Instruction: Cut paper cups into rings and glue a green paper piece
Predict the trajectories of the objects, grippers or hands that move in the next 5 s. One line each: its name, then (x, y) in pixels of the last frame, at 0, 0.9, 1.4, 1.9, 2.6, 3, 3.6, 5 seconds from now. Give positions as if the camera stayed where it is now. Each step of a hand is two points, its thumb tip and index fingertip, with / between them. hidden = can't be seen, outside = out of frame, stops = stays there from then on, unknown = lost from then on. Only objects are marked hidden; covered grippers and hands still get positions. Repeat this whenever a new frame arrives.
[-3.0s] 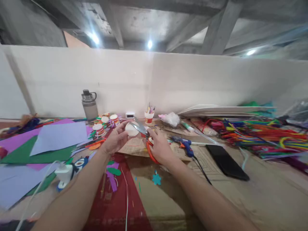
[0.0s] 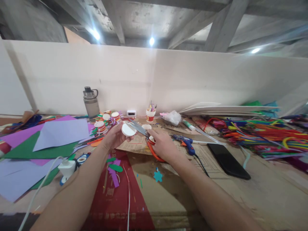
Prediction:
red and yellow handled scissors: (146, 134) (152, 134) (152, 132) (152, 132) (152, 132) (150, 133) (149, 133) (148, 138)
white paper cup bottom: (128, 129) (130, 128) (132, 130) (133, 144) (129, 136) (125, 136) (125, 135) (128, 140)
left hand: (123, 121)/(133, 126) (126, 124)/(133, 123) (137, 133)/(134, 122) (134, 135)/(131, 134) (133, 137)/(128, 134) (123, 129)/(122, 135) (127, 134)/(123, 129) unknown
right hand: (152, 139)/(146, 132) (151, 137)/(147, 133) (147, 134)/(146, 135) (149, 134)/(148, 132) (148, 135)/(147, 134) (147, 136)/(147, 136) (147, 137)/(147, 137) (147, 140)/(146, 139)

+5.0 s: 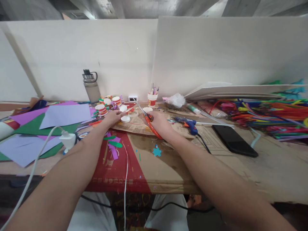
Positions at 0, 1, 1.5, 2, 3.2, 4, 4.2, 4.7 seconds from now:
red and yellow handled scissors: (146, 117) (146, 116) (148, 113) (162, 103) (158, 108) (147, 121) (155, 125) (155, 125)
white paper cup rim ring: (152, 121) (152, 121) (152, 121) (152, 121) (130, 105) (117, 101) (118, 103) (127, 109)
white charging cable: (127, 174) (127, 174) (127, 174) (127, 174) (127, 174) (127, 174) (127, 174) (113, 193)
right hand: (145, 119)/(145, 119) (145, 118)/(145, 118) (146, 116)/(146, 114) (154, 102)/(155, 103) (154, 109)/(154, 107) (151, 127)/(144, 120) (141, 175)/(120, 167) (131, 189)/(130, 186)

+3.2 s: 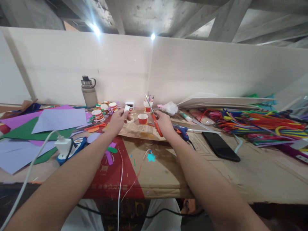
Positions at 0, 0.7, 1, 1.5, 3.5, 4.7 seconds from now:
red and yellow handled scissors: (154, 116) (143, 127) (150, 131) (150, 131) hidden (144, 114)
white paper cup rim ring: (128, 112) (116, 108) (116, 109) (125, 115) (121, 115) (134, 115)
white charging cable: (121, 178) (121, 178) (121, 178) (108, 199) (151, 195) (151, 195)
left hand: (130, 111)/(131, 115) (116, 105)/(120, 108) (116, 105)/(120, 109) (128, 118)/(128, 121) (115, 106)/(117, 113) (132, 112)/(131, 114)
right hand: (150, 116)/(149, 114) (146, 133)/(140, 126) (136, 180)/(116, 173) (126, 194)/(125, 192) unknown

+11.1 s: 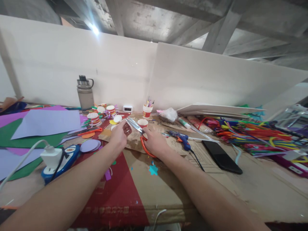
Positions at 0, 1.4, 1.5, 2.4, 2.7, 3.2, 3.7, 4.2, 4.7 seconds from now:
left hand: (128, 120)/(128, 122) (132, 122)/(133, 124) (133, 122)/(134, 124) (130, 120)/(128, 121) (132, 121)/(130, 123) (130, 119)/(129, 122) (128, 119)/(126, 120) (130, 119)/(129, 121) (129, 119)/(128, 122)

